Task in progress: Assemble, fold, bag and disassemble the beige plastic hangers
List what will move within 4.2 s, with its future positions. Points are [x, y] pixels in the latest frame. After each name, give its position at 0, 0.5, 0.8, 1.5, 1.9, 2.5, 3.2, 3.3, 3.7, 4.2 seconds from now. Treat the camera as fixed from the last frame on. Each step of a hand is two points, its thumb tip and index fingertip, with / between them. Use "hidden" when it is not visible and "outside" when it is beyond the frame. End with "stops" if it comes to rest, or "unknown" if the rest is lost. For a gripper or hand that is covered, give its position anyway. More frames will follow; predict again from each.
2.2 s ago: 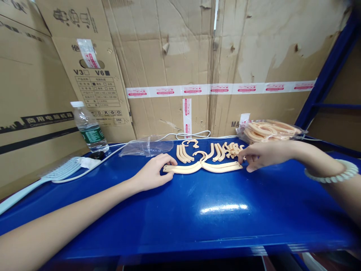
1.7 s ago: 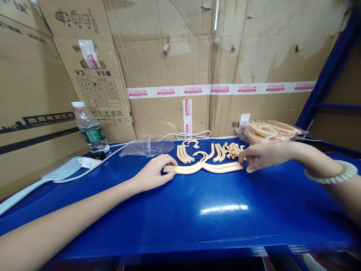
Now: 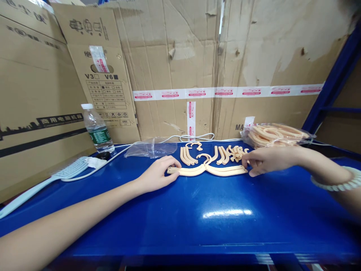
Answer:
beige hanger hook: [188, 145] [188, 145] [188, 145] [190, 144] [189, 139] [209, 128] [212, 159] [212, 160] [210, 161] [209, 162]
beige hanger arm: [183, 158] [183, 158] [183, 158] [184, 160] [182, 159] [185, 153] [185, 170] [183, 171] [184, 174] [185, 177]
left hand: [178, 172]/[181, 170] [178, 171]/[181, 170] [176, 166]/[180, 167] [181, 157]/[187, 161] [179, 158]/[183, 159] [179, 152]/[186, 156] [193, 174]/[178, 147] [194, 176]/[184, 156] [196, 178]/[185, 178] [198, 182]/[187, 181]
right hand: [251, 174]/[248, 171] [251, 175]/[248, 172] [247, 162]/[250, 165] [195, 143]/[197, 142] [193, 136]/[196, 136] [204, 143]/[207, 142] [207, 180]/[206, 176] [206, 179]/[205, 176] [207, 178]/[207, 180] [205, 180]/[208, 177]

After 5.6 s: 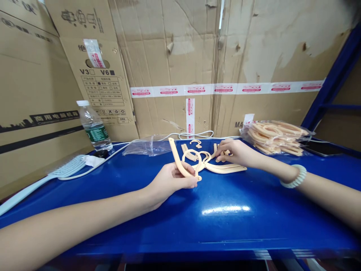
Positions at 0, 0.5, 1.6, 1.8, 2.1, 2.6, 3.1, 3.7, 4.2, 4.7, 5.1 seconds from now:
beige hanger hook: [194, 155] [194, 154] [192, 156] [192, 159] [190, 164] [192, 166] [196, 171] [192, 142] [205, 156] stops
beige hanger arm: [180, 165] [180, 164] [178, 164] [179, 165] [179, 164] [181, 164] [178, 168] [166, 153] [185, 168] stops
beige hanger arm: [215, 151] [215, 150] [213, 144] [216, 146] [219, 158] [215, 160] [212, 163] [215, 161] [224, 167] stops
left hand: [201, 185]/[194, 174] [202, 183]/[194, 173] [201, 183]/[192, 171] [201, 186]/[193, 172] [201, 186]/[194, 174] [202, 188]/[196, 175] [203, 186]/[190, 180] [188, 160]/[179, 159] [175, 174]/[173, 171] stops
right hand: [216, 156]/[216, 158] [216, 157]/[210, 157] [215, 155]/[217, 153] [209, 169]/[213, 160] [206, 177]/[203, 171] [205, 181]/[202, 178] [201, 188]/[204, 183] [224, 165]/[220, 160] [237, 175]/[239, 172] [236, 176]/[241, 172] [239, 173]/[243, 169]

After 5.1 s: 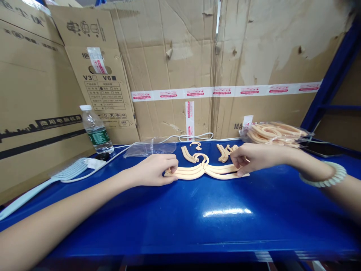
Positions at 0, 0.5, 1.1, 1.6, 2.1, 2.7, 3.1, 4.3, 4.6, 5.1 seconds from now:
beige hanger hook: [195, 143] [195, 143] [195, 143] [195, 143] [195, 143] [195, 143] [195, 143] [213, 133] [211, 140] [219, 145]
beige hanger arm: [186, 156] [186, 156] [186, 156] [186, 156] [186, 156] [186, 156] [186, 156] [185, 151] [184, 148] [181, 164]
left hand: [176, 176]/[172, 175] [172, 177]/[171, 172] [172, 174]/[173, 172] [173, 174]/[174, 173] [172, 175]/[174, 172] [172, 175]/[171, 173] [174, 166]/[175, 164] [182, 149]/[186, 153] [184, 147]/[189, 148] [191, 171]/[182, 150]
right hand: [237, 175]/[241, 170] [245, 172]/[248, 169] [240, 177]/[233, 168] [242, 176]/[238, 170] [246, 178]/[239, 170] [245, 178]/[236, 167] [233, 153]/[236, 155] [212, 129]/[213, 131] [215, 140]/[213, 141] [209, 162]/[214, 158]

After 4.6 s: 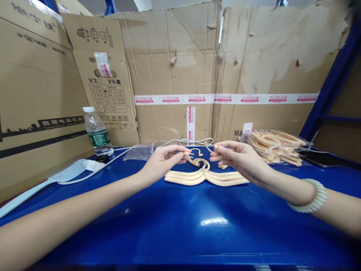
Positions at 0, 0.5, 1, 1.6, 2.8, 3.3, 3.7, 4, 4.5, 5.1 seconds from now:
beige hanger hook: [213, 148] [220, 152] [209, 166] [207, 170] [191, 167] [190, 165] [192, 162] [195, 163] [185, 170] [189, 180]
beige hanger arm: [186, 154] [182, 170] [179, 178] [179, 186] [179, 176] [177, 174] [174, 173] [176, 175] [176, 175] [180, 180]
beige hanger arm: [222, 160] [222, 160] [222, 160] [222, 160] [222, 160] [220, 157] [215, 154] [212, 162] [220, 153] [214, 171]
left hand: [186, 154]/[191, 154] [193, 178]/[183, 155] [195, 186]/[186, 183] [197, 191]/[187, 194] [201, 194]/[191, 184] [200, 190]/[194, 185] [199, 186]/[195, 182] [201, 188]/[196, 184] [201, 190]/[193, 185] [202, 200]/[196, 190]
right hand: [217, 147]/[214, 148] [210, 169]/[215, 165] [204, 182]/[203, 183] [203, 187]/[206, 189] [206, 175]/[203, 171] [219, 166]/[218, 168] [222, 149]/[219, 148] [218, 161]/[216, 159] [214, 173]/[214, 166] [205, 194]/[203, 184]

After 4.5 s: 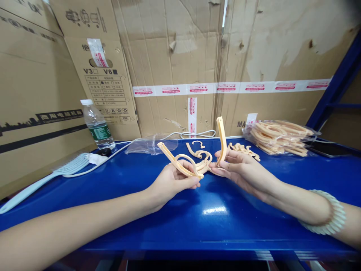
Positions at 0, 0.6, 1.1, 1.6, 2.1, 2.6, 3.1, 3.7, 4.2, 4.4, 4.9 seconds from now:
beige hanger hook: [187, 160] [191, 170] [195, 166] [184, 149] [207, 144] [206, 153] stops
beige hanger arm: [178, 166] [182, 170] [183, 169] [174, 158] [184, 159] [189, 165] stops
beige hanger arm: [223, 143] [218, 161] [220, 165] [226, 160] [227, 163] [225, 166] stops
left hand: [205, 181]/[196, 175] [205, 190]/[199, 181] [204, 192]/[199, 185] [197, 171]/[188, 168] [179, 158]/[176, 155] [178, 175]/[176, 173] [178, 174]/[178, 174] [177, 174]/[177, 175] [176, 176]/[176, 177] stops
right hand: [217, 163]/[217, 156] [208, 184]/[206, 175] [207, 191]/[206, 182] [224, 166]/[225, 161] [238, 165]/[241, 164] [242, 182]/[244, 177] [243, 178]/[245, 174] [244, 176]/[244, 173] [244, 178]/[244, 174] [242, 178]/[242, 174] [239, 178]/[242, 175]

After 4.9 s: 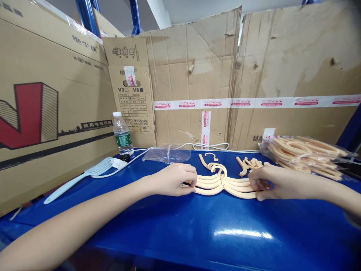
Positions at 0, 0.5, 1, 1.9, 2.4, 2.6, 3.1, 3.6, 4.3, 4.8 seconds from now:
beige hanger hook: [212, 155] [212, 155] [216, 156] [226, 148] [236, 158] [247, 164] [240, 169] [233, 175] [239, 177] [242, 178]
beige hanger arm: [204, 163] [204, 163] [205, 163] [205, 152] [206, 169] [208, 174] [203, 183] [207, 192] [209, 196] [204, 181]
left hand: [193, 188]/[192, 190] [195, 176]/[195, 178] [201, 163]/[208, 163] [206, 152]/[206, 155] [214, 176]/[201, 164] [216, 181]/[201, 153] [219, 192]/[208, 187] [220, 198]/[212, 199] [221, 201]/[214, 203] [214, 186]/[206, 178]
right hand: [258, 197]/[261, 194] [246, 175]/[253, 176] [221, 161]/[214, 158] [228, 154]/[227, 153] [232, 179]/[232, 168] [233, 182]/[231, 176] [238, 187]/[235, 185] [236, 194]/[235, 191] [229, 199]/[235, 192] [229, 196]/[233, 192]

